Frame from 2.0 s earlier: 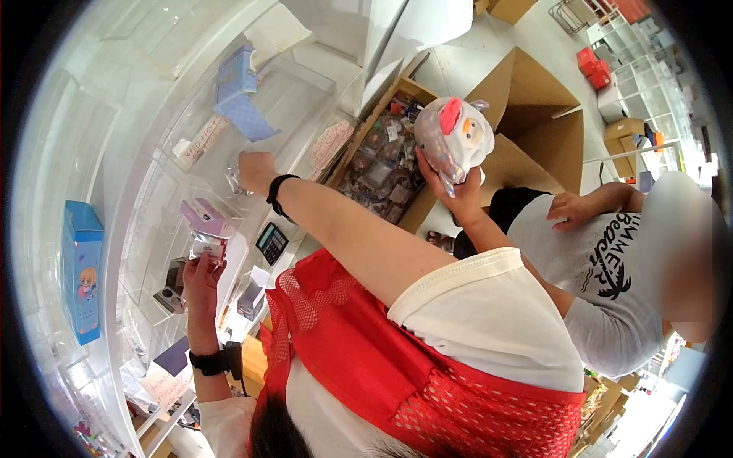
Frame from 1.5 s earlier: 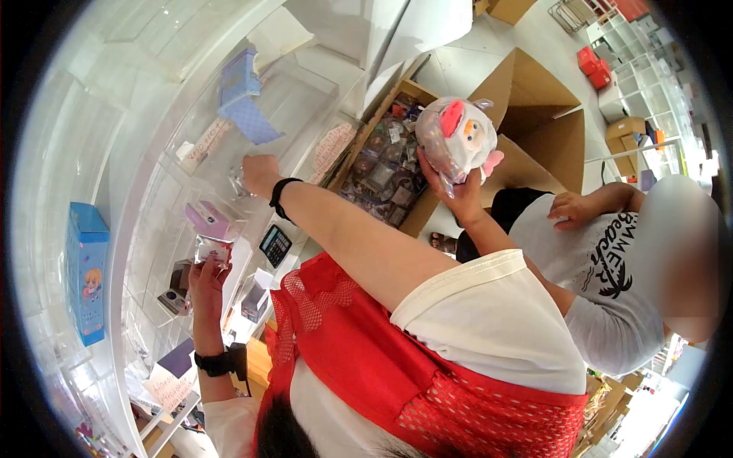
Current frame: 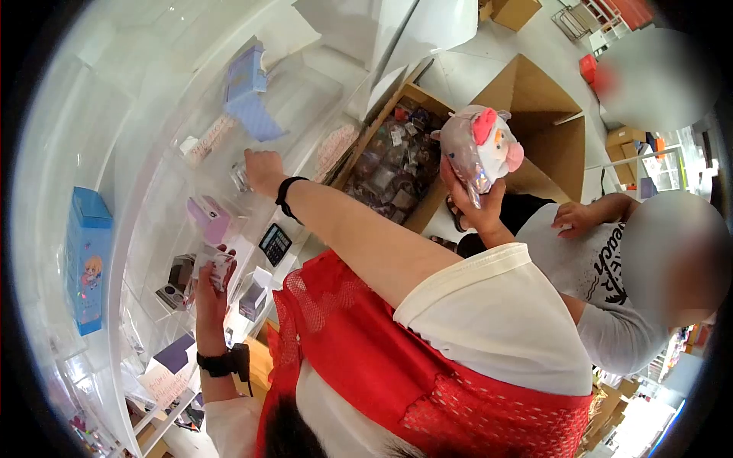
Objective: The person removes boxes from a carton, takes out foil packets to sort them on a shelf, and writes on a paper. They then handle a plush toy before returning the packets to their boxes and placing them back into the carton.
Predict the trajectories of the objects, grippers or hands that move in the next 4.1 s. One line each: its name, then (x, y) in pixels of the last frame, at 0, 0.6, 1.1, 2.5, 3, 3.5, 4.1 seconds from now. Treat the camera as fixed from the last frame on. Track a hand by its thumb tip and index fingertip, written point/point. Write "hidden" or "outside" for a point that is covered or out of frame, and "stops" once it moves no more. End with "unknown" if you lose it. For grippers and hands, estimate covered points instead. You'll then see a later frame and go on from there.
white and iridescent plush toy: (478, 148) (478, 148) (588, 212) (483, 144) (416, 168) (427, 161) (523, 176)
silver foil packets: (215, 269) (212, 252) (225, 252) (213, 254) (300, 278) (213, 265) (229, 262)
left hand: (208, 265)/(213, 252) (203, 241)/(211, 223) (221, 241)/(231, 224) (202, 244)/(211, 226) (314, 300)/(348, 245) (218, 266)/(229, 236) (228, 256)/(241, 238)
right hand: (252, 176)/(252, 160) (274, 199)/(267, 175) (582, 214)/(604, 215) (434, 78)/(420, 81) (365, 133)/(331, 135) (479, 139)/(472, 132) (557, 172)/(557, 169)

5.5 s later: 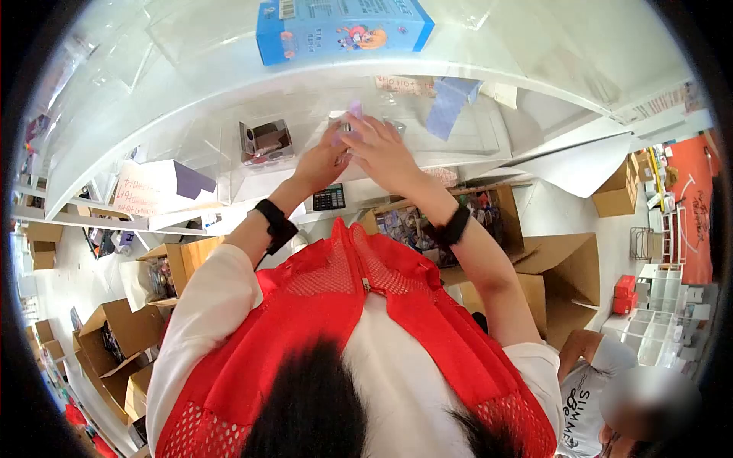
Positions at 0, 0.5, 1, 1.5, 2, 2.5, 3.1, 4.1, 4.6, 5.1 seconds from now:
small purple box: (348, 124) (353, 132) (353, 131) (350, 131) (346, 134) (339, 129) (352, 127) (363, 121) (372, 109) (372, 109)
silver foil packets: hidden hidden hidden (322, 143) (341, 116) (337, 124) hidden hidden hidden hidden
silver foil packets: hidden hidden hidden hidden hidden hidden hidden (413, 122) (409, 116) (403, 136)
silver foil packets: hidden hidden hidden hidden hidden hidden hidden hidden (358, 132) (328, 140)
left hand: (348, 155)/(350, 146) (337, 181)/(339, 173) (337, 183)/(338, 176) (333, 149)/(342, 134) (335, 147)/(330, 125) (333, 153)/(335, 147) (351, 129)/(360, 120) (357, 118)/(353, 100) (349, 130)/(353, 130) (323, 139)/(319, 135)
right hand: (362, 155)/(350, 138) (386, 140)/(380, 127) (386, 147)/(382, 135) (382, 139)/(380, 124) (350, 113)/(353, 105) (340, 116)/(345, 115) (383, 104)/(383, 99) (420, 120)/(419, 110) (407, 118)/(407, 104) (409, 138)/(409, 115)

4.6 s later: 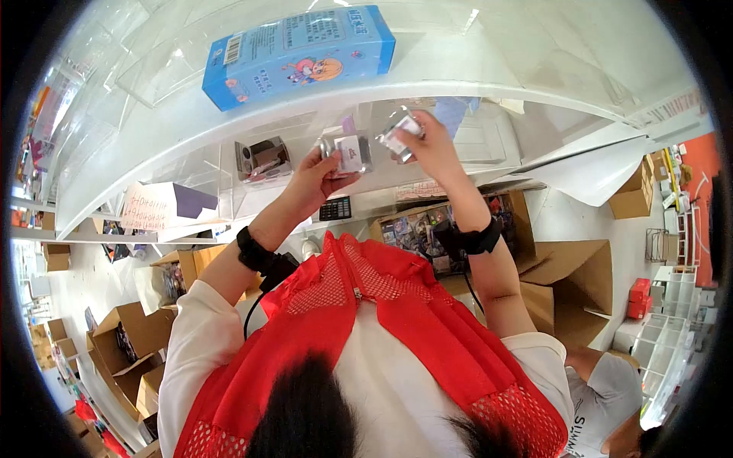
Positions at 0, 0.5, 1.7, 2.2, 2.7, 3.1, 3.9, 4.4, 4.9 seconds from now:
small purple box: (347, 131) (347, 131) (331, 155) (335, 152) (333, 142) (330, 149) (339, 149) (339, 146) (323, 147)
silver foil packets: (400, 133) (393, 155) (328, 133) (333, 139) (334, 136) (325, 151) hidden hidden hidden
silver foil packets: (346, 153) (315, 164) hidden hidden hidden hidden hidden hidden hidden
left hand: (336, 152)/(342, 150) (309, 164)/(306, 159) (325, 164)/(321, 145) (326, 181)/(335, 169) (325, 186)/(333, 169) (325, 174)/(317, 143) (327, 167)/(330, 149) (329, 165)/(332, 143) (313, 185)/(317, 163)
right hand: (396, 137)/(397, 120) (397, 159)/(399, 134) (331, 132)/(341, 111) (332, 141)/(345, 127) (336, 154)/(339, 145) (324, 149)/(327, 141) (364, 145)/(367, 126) (350, 144)/(351, 120) (322, 159)/(320, 136)

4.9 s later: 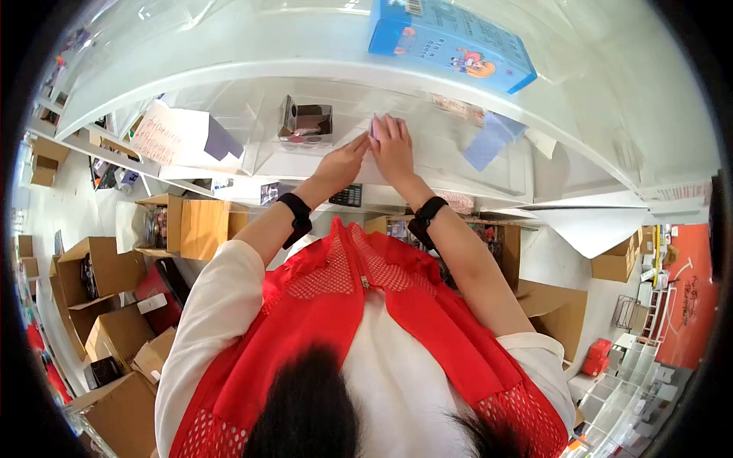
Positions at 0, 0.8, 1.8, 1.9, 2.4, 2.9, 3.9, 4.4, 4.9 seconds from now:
small purple box: (377, 131) (384, 133) (389, 140) stops
paper with red handwritten numbers: (182, 136) (182, 136) (160, 145) (141, 161) (143, 99) (168, 47) (176, 35) stops
red and white marker: hidden hidden (169, 208) (160, 227) (156, 136) (107, 93) (106, 73) (121, 55) (120, 59)
left hand: (356, 164)/(367, 143) (320, 126)/(319, 121) (132, 160)/(131, 150) (114, 187)/(112, 180) (103, 146)/(65, 107) (123, 121)/(78, 63) (96, 57)/(115, 44) stops
right hand: (371, 141)/(378, 119) (363, 152)/(373, 127) (159, 217)/(150, 210) (160, 218)/(127, 223) (152, 109)/(159, 73) (110, 67)/(107, 12) (99, 65)/(103, 61) (112, 53)/(119, 50) (111, 53)/(120, 44)

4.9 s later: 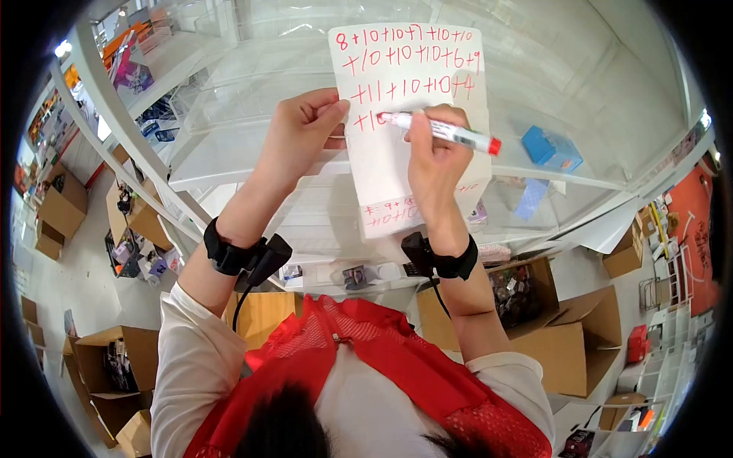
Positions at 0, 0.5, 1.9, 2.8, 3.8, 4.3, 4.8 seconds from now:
small purple box: (478, 213) (478, 213) (478, 213) (478, 213) (496, 279) (528, 371) (566, 377)
paper with red handwritten numbers: (410, 124) (367, 248) (305, 222) stops
red and white marker: (442, 131) hidden (353, 217) hidden hidden hidden hidden
left hand: (344, 104)/(355, 101) (301, 240)/(287, 222) (287, 240)/(298, 237) (430, 211)/(439, 208) (507, 303)/(522, 249) (542, 377)/(552, 351) (588, 378)/(599, 365)
right hand: (417, 116)/(427, 114) (473, 231)/(531, 238) (359, 229)/(350, 207) (484, 261)/(494, 236) (527, 281)/(551, 255) (569, 383)/(579, 371) (589, 393)/(601, 383)

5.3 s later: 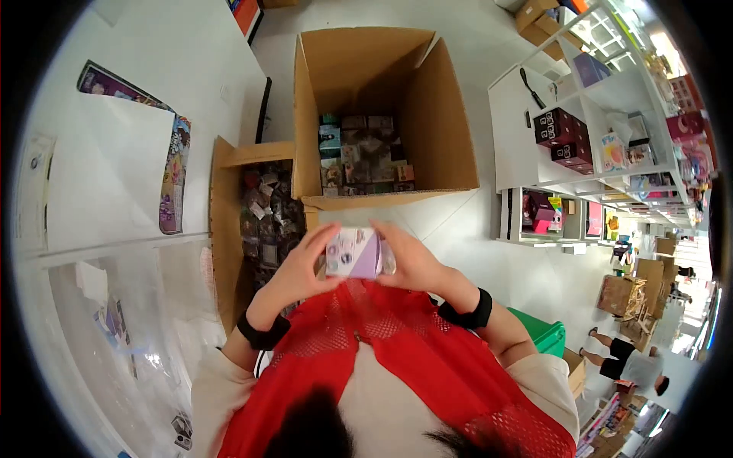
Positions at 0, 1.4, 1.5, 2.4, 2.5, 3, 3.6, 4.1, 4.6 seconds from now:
small purple box: (357, 253) (329, 158) (329, 158) hidden hidden hidden hidden hidden hidden
small white box: hidden hidden hidden (307, 309) (307, 309) (307, 309) (307, 309) (308, 312) (296, 320)
left hand: (339, 278)/(338, 227) (303, 183)/(300, 182) (302, 178)/(299, 176) (294, 220)/(282, 206) (289, 298)/(280, 286) (327, 397)/(327, 393) (412, 366)/(410, 363) (395, 375)/(395, 373) (383, 366)/(381, 363)
right hand: (379, 275)/(375, 222) (333, 162)/(338, 156) (349, 170)/(352, 163) (325, 155)/(327, 143) (298, 202)/(294, 180) (293, 211)/(280, 194) (302, 304)/(301, 299) (305, 313)/(304, 307) (284, 319)/(295, 314)

